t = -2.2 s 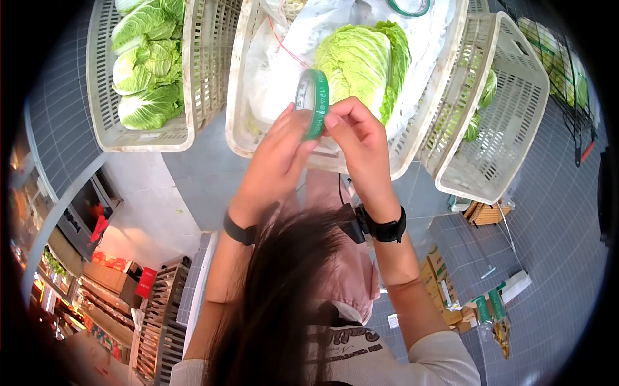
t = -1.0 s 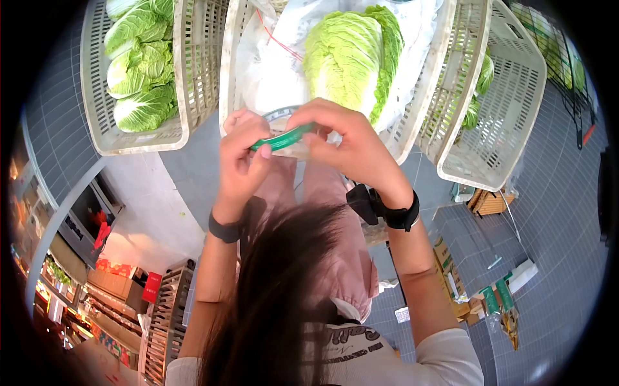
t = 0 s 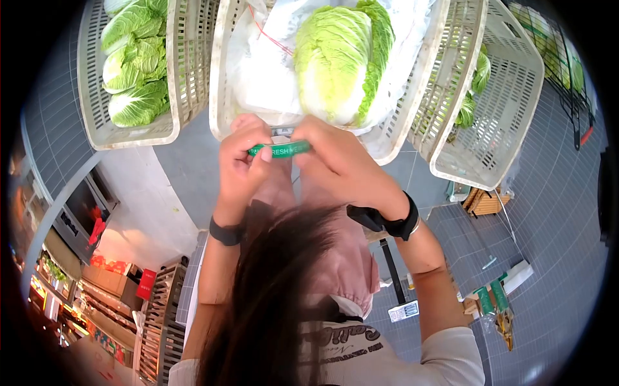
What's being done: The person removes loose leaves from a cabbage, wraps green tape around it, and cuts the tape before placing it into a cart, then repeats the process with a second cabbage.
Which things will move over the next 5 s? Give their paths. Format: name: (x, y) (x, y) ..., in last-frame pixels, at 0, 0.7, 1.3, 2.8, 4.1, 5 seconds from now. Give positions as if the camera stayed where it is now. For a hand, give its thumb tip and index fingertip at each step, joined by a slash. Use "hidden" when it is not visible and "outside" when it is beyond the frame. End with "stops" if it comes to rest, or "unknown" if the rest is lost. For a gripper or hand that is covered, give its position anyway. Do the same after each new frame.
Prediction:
green tape roll: (280, 143) (282, 137) (277, 146) (294, 124) (304, 102) (310, 102)
left hand: (277, 151)/(262, 152) (281, 139)/(264, 144) (272, 144)/(257, 154) (274, 125)/(268, 137) (292, 119)/(289, 121) (288, 102)/(292, 120)
right hand: (308, 157)/(304, 144) (308, 153)/(309, 142) (299, 161)/(300, 149) (313, 137)/(322, 116) (327, 108)/(334, 109) (417, 124)/(416, 126)

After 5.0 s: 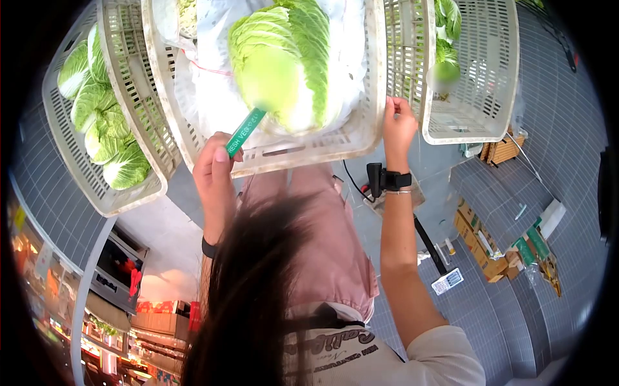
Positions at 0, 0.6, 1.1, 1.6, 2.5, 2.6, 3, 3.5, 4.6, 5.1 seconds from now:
green tape roll: (244, 133) (265, 126) (275, 160) (267, 174) (272, 155) (277, 150) (275, 153) (226, 144) (220, 94) (217, 99)
left hand: (220, 145)/(235, 157) (250, 143)/(256, 151) (273, 174)/(267, 175) (268, 190)/(261, 187) (271, 177)/(271, 178) (279, 174)/(276, 176) (281, 174)/(276, 175) (175, 162)/(201, 175) (256, 115)/(199, 87) (254, 129)/(200, 92)
right hand: (390, 99)/(390, 101) (381, 114)/(379, 107) (298, 168)/(289, 153) (296, 184)/(285, 169) (292, 172)/(299, 148) (293, 162)/(305, 144) (301, 162)/(307, 155) (340, 102)/(346, 103) (324, 76)/(336, 60) (272, 91)/(273, 74)

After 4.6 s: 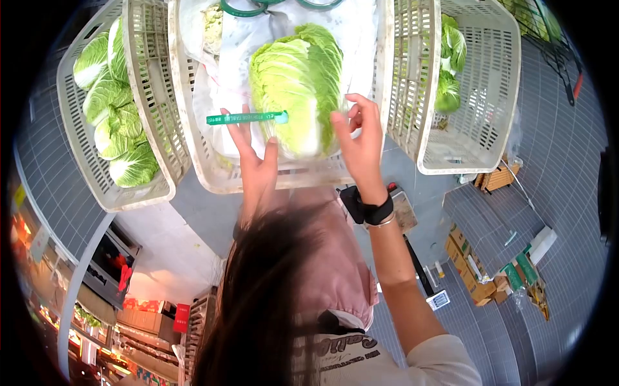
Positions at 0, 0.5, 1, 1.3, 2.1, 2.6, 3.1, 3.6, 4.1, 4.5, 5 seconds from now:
green tape roll: (242, 119) (239, 123) (237, 122) (236, 122) (233, 122) (237, 123) (227, 123) (233, 124) (209, 138) (194, 148) (225, 124)
left hand: (272, 141)/(223, 110) (268, 154)/(223, 115) (271, 150)/(238, 112) (271, 148)/(232, 111) (270, 145)/(225, 112) (267, 139)/(225, 112) (263, 142)/(215, 114) (249, 137)/(240, 113) (180, 147)/(183, 129) (186, 146)/(186, 134) (233, 121)/(230, 117)
right hand: (336, 114)/(347, 99) (288, 123)/(292, 108) (298, 133)/(297, 121) (297, 133)/(294, 120) (295, 155)/(304, 145) (313, 141)/(313, 140) (322, 125)/(325, 121) (334, 118)/(333, 114) (368, 112)/(371, 105) (399, 108)/(404, 104) (373, 92)/(376, 88)

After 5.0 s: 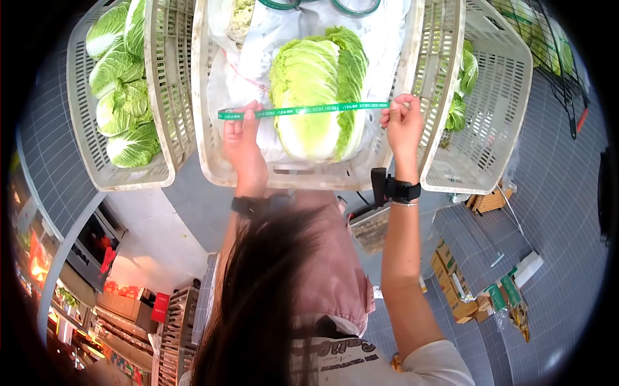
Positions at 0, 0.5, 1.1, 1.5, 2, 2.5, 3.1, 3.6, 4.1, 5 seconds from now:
green tape roll: (242, 114) (244, 114) (242, 115) (237, 109) hidden hidden hidden hidden hidden (459, 240)
large napa cabbage: (318, 95) (318, 95) (317, 94) (282, 144) (295, 162) (277, 170) (318, 148) (278, 207) hidden hidden
left hand: (251, 112)/(248, 107) (268, 110)/(257, 105) (264, 109)/(259, 105) (244, 136)/(255, 126) (249, 163)/(261, 151) (253, 164)/(265, 155) (219, 161)/(235, 139) (238, 195)/(264, 168) unknown
right hand: (392, 104)/(395, 100) (371, 101)/(371, 99) (357, 106)/(357, 106) (344, 154)/(347, 151) (341, 170)/(381, 136) (325, 187)/(321, 155) (371, 172)/(340, 152) (357, 281)/(399, 199) (348, 172)/(330, 146) (459, 227)/(418, 255)

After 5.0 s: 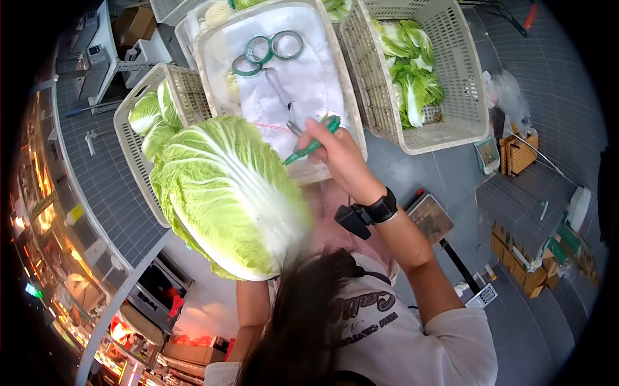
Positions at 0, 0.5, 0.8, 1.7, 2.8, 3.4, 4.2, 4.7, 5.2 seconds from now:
green tape roll: (323, 134) (298, 152) (307, 167) (331, 205) (148, 269) (196, 209) (215, 208) (233, 208) (244, 247)
large napa cabbage: hidden hidden hidden hidden (266, 236) (280, 194) (325, 188) hidden hidden
right hand: (308, 126)/(301, 148) (289, 165)/(285, 158) (308, 176)/(308, 168) (337, 217)/(344, 202) (146, 273)/(144, 260) (177, 213)/(189, 193) unknown

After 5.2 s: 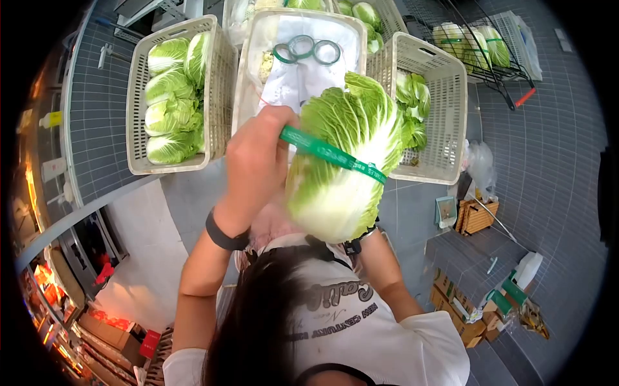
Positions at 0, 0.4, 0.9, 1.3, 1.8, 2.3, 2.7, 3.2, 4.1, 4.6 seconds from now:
green tape roll: (309, 144) (274, 143) (280, 161) (277, 168) (294, 163) (290, 153) (284, 154) (293, 152) (307, 148) (346, 156)
large napa cabbage: hidden hidden hidden hidden hidden hidden (351, 169) (292, 142) (180, 177) (196, 158)
left hand: (275, 132)/(287, 118) (250, 133)/(266, 117) (269, 155)/(282, 147) (292, 170)/(299, 152) (308, 172)/(313, 138) (275, 183)/(278, 146) (311, 197)/(304, 148) (262, 143)/(297, 136) (217, 167)/(243, 158) (223, 162)/(250, 156)

